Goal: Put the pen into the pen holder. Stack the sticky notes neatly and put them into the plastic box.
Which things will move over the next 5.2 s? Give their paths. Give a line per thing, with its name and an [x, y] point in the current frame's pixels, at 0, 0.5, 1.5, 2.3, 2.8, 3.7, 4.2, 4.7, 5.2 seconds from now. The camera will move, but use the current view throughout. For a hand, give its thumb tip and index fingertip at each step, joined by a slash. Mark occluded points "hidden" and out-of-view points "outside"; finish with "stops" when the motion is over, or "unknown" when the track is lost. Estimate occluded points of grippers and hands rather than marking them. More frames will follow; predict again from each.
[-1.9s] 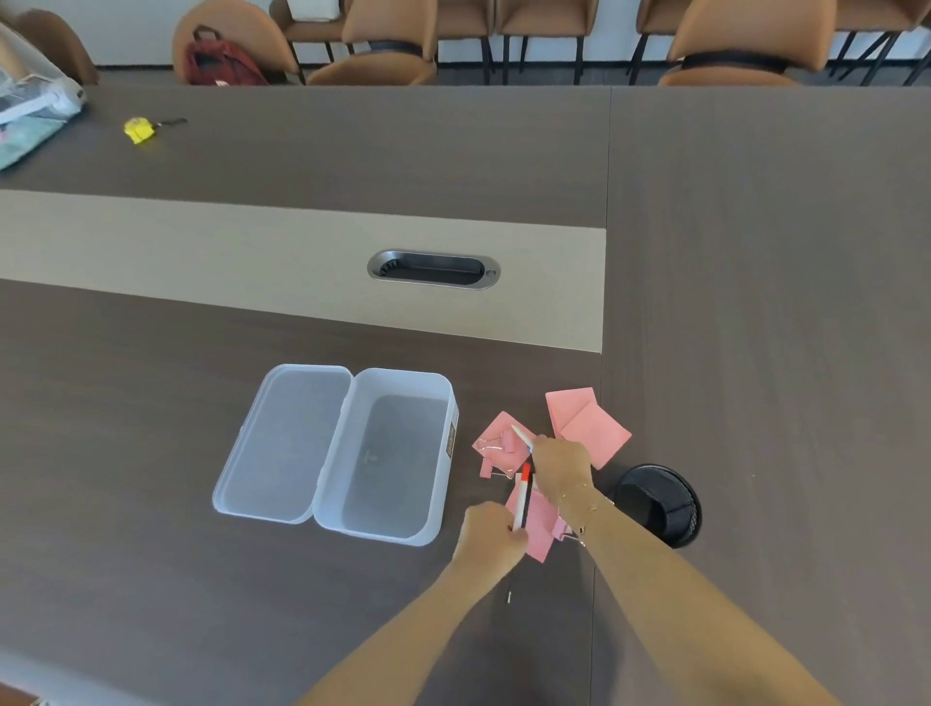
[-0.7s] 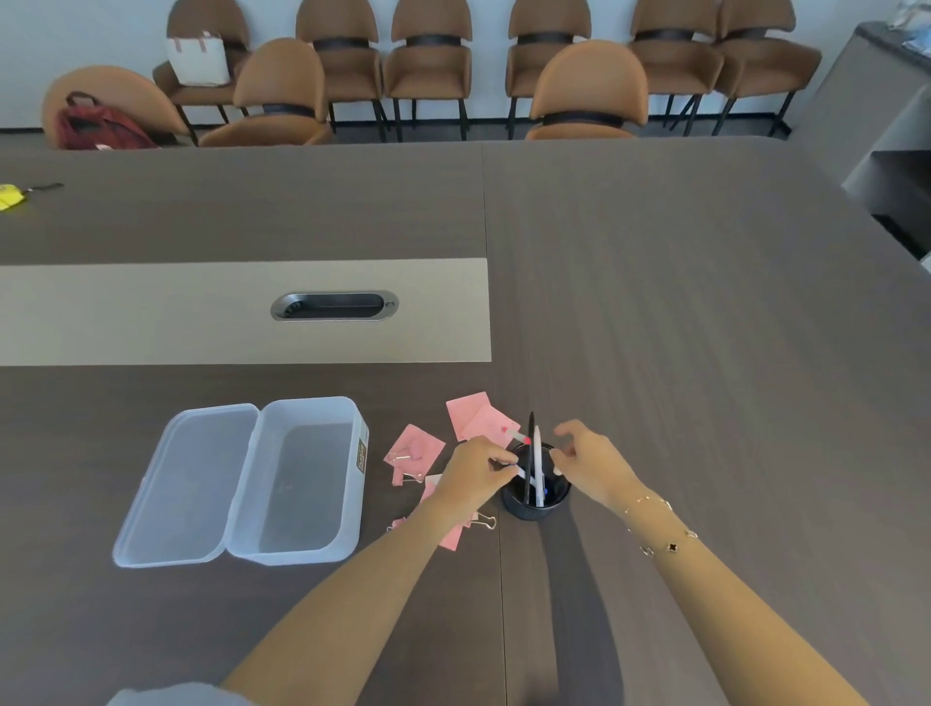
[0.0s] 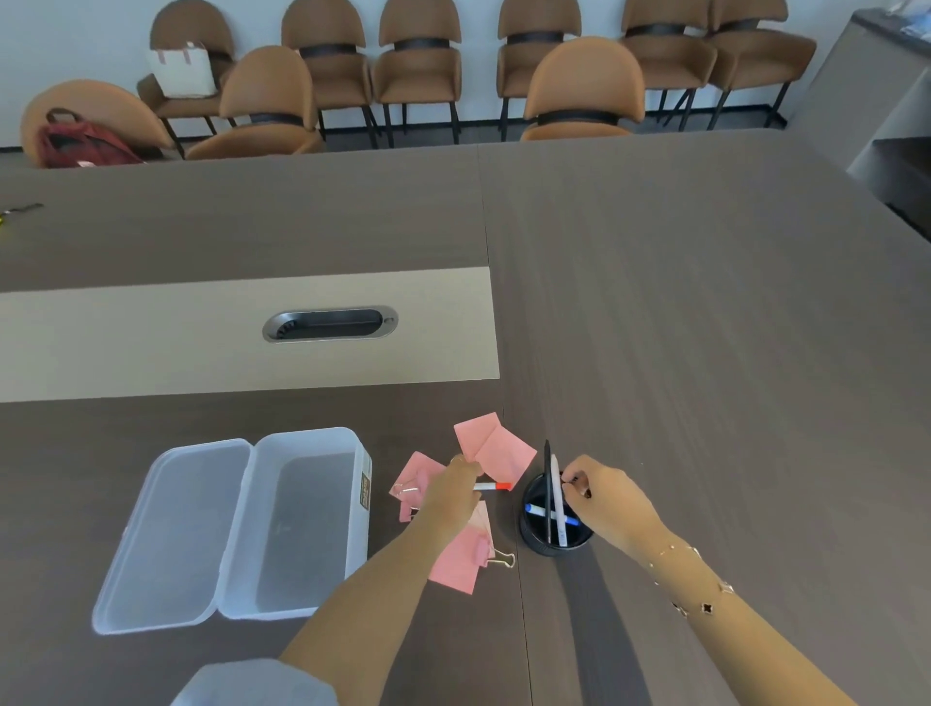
white marker with red cap: [490, 486] [512, 461] [564, 534] stops
pink and cream sticky notes: [463, 553] [463, 553] [456, 550] [461, 547] [432, 508] [382, 472] [360, 491] [354, 493] [383, 482]
pair of pink sticky notes: [495, 447] [495, 447] [495, 447] [495, 447] [492, 442] [462, 426] [442, 497] [431, 507] [447, 465]
pink sticky note: [416, 477] [416, 477] [416, 477] [416, 477] [416, 477] [416, 477] [415, 471] [400, 473] [436, 445]
left hand: [477, 489]/[480, 472] [511, 458]/[504, 447] [433, 551]/[419, 539] [469, 527]/[431, 512] [420, 487]/[423, 495] [371, 462]/[373, 476] [346, 479]/[349, 492] [333, 490]/[339, 490] [361, 472]/[366, 475]
right hand: [574, 481]/[566, 483] [565, 496]/[556, 505] [477, 542]/[474, 515] [478, 520]/[471, 505] [472, 462]/[468, 463] [477, 432]/[478, 441] [436, 470]/[452, 455] [428, 488]/[427, 487] [467, 452]/[455, 452]

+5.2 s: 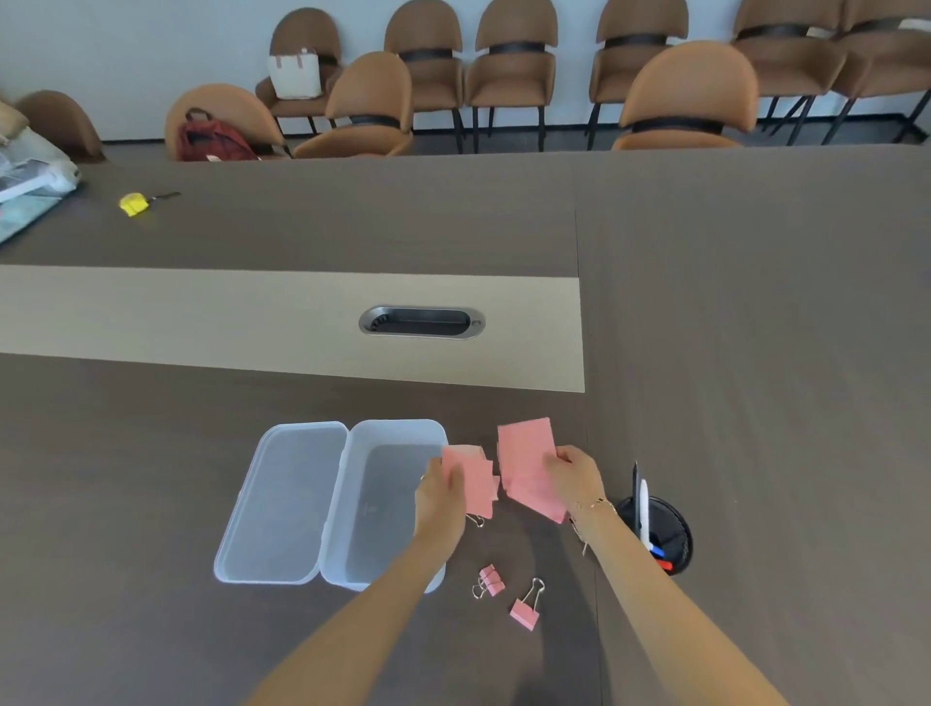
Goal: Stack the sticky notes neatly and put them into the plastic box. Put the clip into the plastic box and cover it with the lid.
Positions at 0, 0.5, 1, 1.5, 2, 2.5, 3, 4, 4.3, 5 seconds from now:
pink and cream sticky notes: [468, 480] [484, 476] [520, 509] [521, 514] [518, 518] [433, 439] [390, 460] stops
pair of pink sticky notes: [532, 473] [507, 487] [519, 509] [521, 514] [518, 518] [433, 438] [390, 461] stops
pink sticky note: [527, 453] [494, 462] [519, 509] [521, 514] [517, 518] [434, 438] [392, 461] stops
large pink binder clip: [525, 611] [525, 611] [525, 611] [525, 611] [525, 611] [525, 611] [525, 611] [522, 609] [528, 583] [520, 565]
pink binder clip: [489, 581] [489, 581] [489, 581] [489, 581] [489, 581] [489, 581] [489, 581] [489, 581] [489, 581] [510, 562]
small pink binder clip: [473, 509] [473, 509] [473, 509] [473, 509] [473, 509] [473, 509] [473, 509] [482, 524] [485, 528] [457, 476]
left hand: [454, 468]/[456, 471] [487, 468]/[492, 462] [511, 511]/[512, 499] [515, 516]/[503, 489] [505, 518]/[503, 506] [412, 438]/[420, 439] [372, 473]/[377, 442] [462, 519]/[484, 486] [461, 514]/[473, 496] [476, 494]/[482, 475]
right hand: [554, 463]/[542, 462] [519, 471]/[535, 449] [558, 508]/[541, 494] [543, 523]/[537, 518] [541, 520]/[538, 511] [460, 440]/[465, 422] [416, 486]/[416, 463] [520, 617]/[509, 571] [529, 641]/[540, 590] [511, 560]/[518, 538]

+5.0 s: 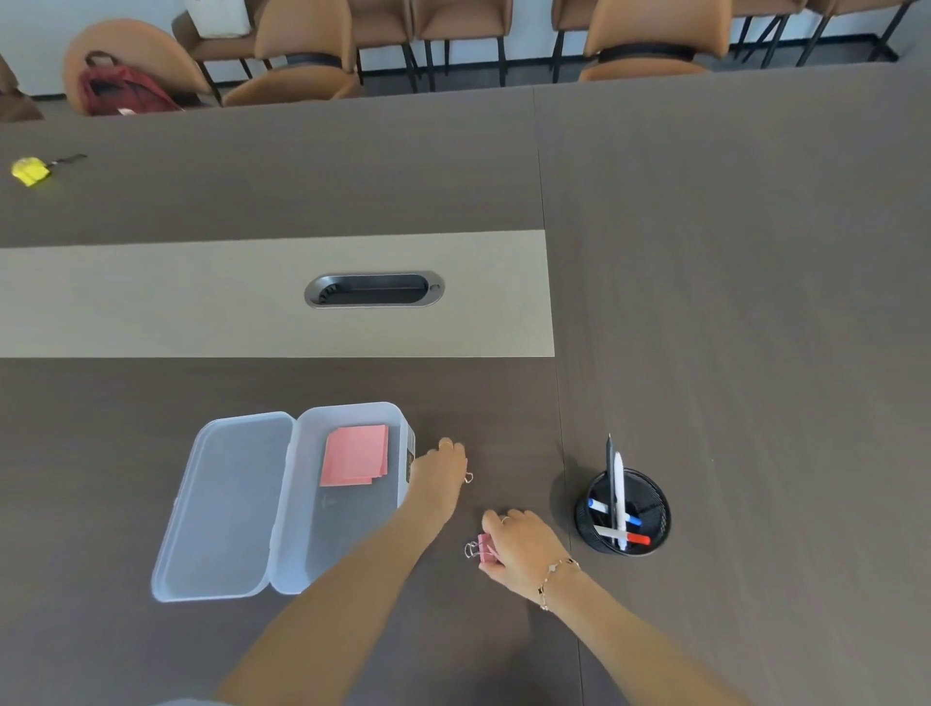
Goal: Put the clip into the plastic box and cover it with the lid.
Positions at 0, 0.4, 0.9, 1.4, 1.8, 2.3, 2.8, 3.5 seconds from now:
large pink binder clip: [492, 550] [456, 465] [418, 488] [380, 511] [380, 511] [380, 511] hidden hidden
pink binder clip: [482, 547] [441, 455] [396, 497] [348, 542] [348, 542] [348, 542] hidden hidden
pink binder clip: [465, 475] [404, 419] [339, 552] [329, 535] [329, 535] [329, 535] hidden hidden
small pink binder clip: [417, 464] [392, 432] [346, 477] [300, 523] [300, 523] hidden hidden hidden
clear plastic box with hinged lid: [285, 501] [285, 501] [285, 501] [285, 501] [274, 497] [302, 495] [342, 490] [346, 489]
left hand: [442, 477]/[448, 455] [409, 425]/[395, 415] [335, 545]/[333, 535] [206, 481]/[169, 460] [155, 485]/[159, 506] [265, 432]/[283, 447] [348, 500]/[304, 446] [349, 496]/[298, 435]
right hand: [482, 545]/[489, 520] [441, 463]/[458, 460] [371, 534]/[360, 501] [388, 490]/[411, 445] [400, 485]/[405, 491] [394, 455]/[386, 487] [390, 484]/[393, 492] [395, 479]/[402, 493]

